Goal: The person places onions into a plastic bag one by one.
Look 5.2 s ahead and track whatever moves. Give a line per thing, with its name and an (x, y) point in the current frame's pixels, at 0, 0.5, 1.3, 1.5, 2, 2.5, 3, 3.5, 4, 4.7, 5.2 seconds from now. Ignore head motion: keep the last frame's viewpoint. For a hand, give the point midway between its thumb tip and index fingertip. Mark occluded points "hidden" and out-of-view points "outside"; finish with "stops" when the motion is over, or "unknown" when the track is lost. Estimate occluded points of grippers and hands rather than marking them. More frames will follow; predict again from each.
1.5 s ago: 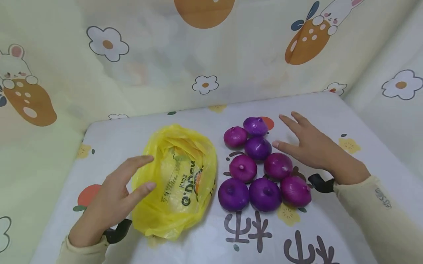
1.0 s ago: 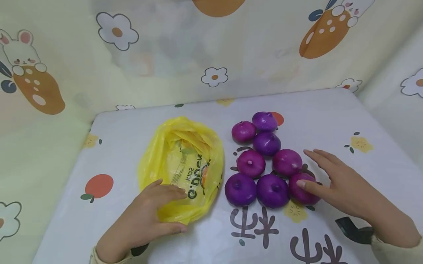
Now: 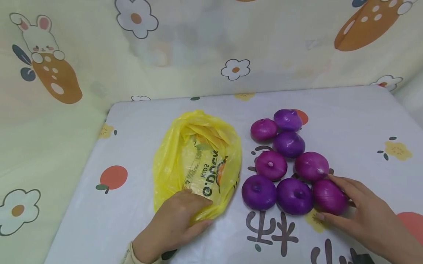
magenta onion: (330, 196) (331, 197) (318, 181) (301, 173) (261, 163) (220, 172) (204, 180) (204, 182) stops
right hand: (324, 195) (326, 194) (311, 180) (297, 174) (257, 163) (219, 171) (206, 182) (206, 184) (205, 183) (206, 186) (213, 184)

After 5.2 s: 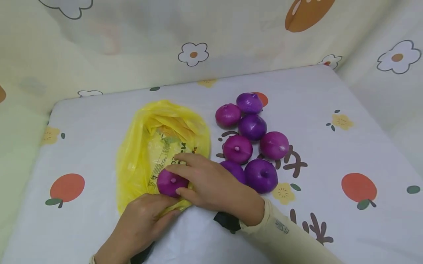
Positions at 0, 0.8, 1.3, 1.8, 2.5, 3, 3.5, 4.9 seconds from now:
dark purple onion: (261, 176) (261, 176) (261, 176) (260, 175) (261, 170) (242, 156) (213, 145) (178, 149)
right hand: (181, 179) (252, 171) (261, 176) (261, 175) (262, 171) (246, 157) (217, 145) (182, 146)

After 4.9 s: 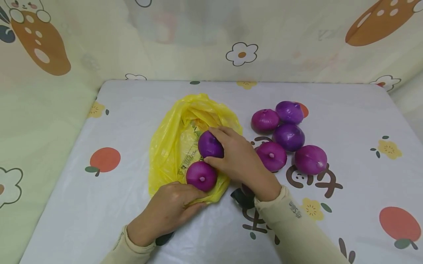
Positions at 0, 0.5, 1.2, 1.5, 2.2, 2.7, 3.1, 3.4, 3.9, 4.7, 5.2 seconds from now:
dark purple onion: (258, 184) (258, 184) (258, 184) (258, 184) (258, 184) (258, 185) (256, 185) (256, 185) (255, 184) (258, 178) (252, 166)
right hand: (215, 143) (216, 143) (218, 145) (227, 147) (265, 176) (262, 183) (259, 186) (258, 185) (258, 184) (260, 177) (255, 166)

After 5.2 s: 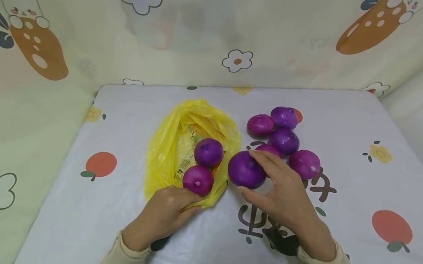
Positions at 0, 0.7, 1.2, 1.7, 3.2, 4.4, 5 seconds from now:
dark purple onion: (247, 170) (235, 147) (226, 131) (219, 127) (216, 134) (220, 133) (220, 133)
magenta onion: (267, 151) (267, 151) (267, 151) (267, 151) (267, 151) (267, 151) (265, 165)
right hand: (250, 170) (238, 146) (230, 129) (223, 125) (223, 130) (265, 153) (264, 159)

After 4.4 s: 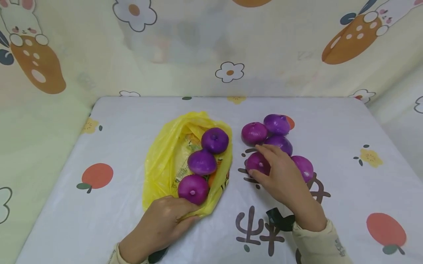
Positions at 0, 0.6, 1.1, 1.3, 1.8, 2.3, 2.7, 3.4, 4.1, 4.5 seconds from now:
magenta onion: (257, 164) (256, 167) (255, 167) (254, 166) (236, 159) (192, 157) (169, 158) (162, 168) (163, 173) (165, 172)
left hand: (208, 213) (206, 213) (207, 212) (206, 211) (207, 209) (206, 209) (206, 207) (205, 204) stops
right hand: (259, 159) (258, 165) (259, 164) (259, 164) (246, 157) (212, 152) (185, 155) (176, 165) (176, 170) (175, 170)

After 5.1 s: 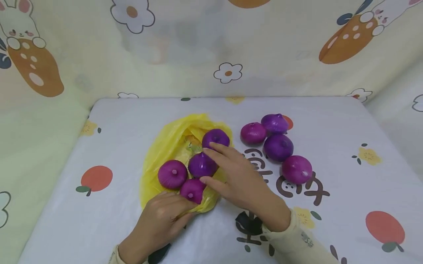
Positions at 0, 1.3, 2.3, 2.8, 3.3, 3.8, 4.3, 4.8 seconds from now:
magenta onion: (297, 169) (296, 169) (262, 152) (228, 146) (204, 142) (187, 140) (183, 144) (185, 149)
right hand: (210, 163) (296, 165) (260, 149) (228, 144) (204, 140) (189, 138) (185, 142) (188, 146)

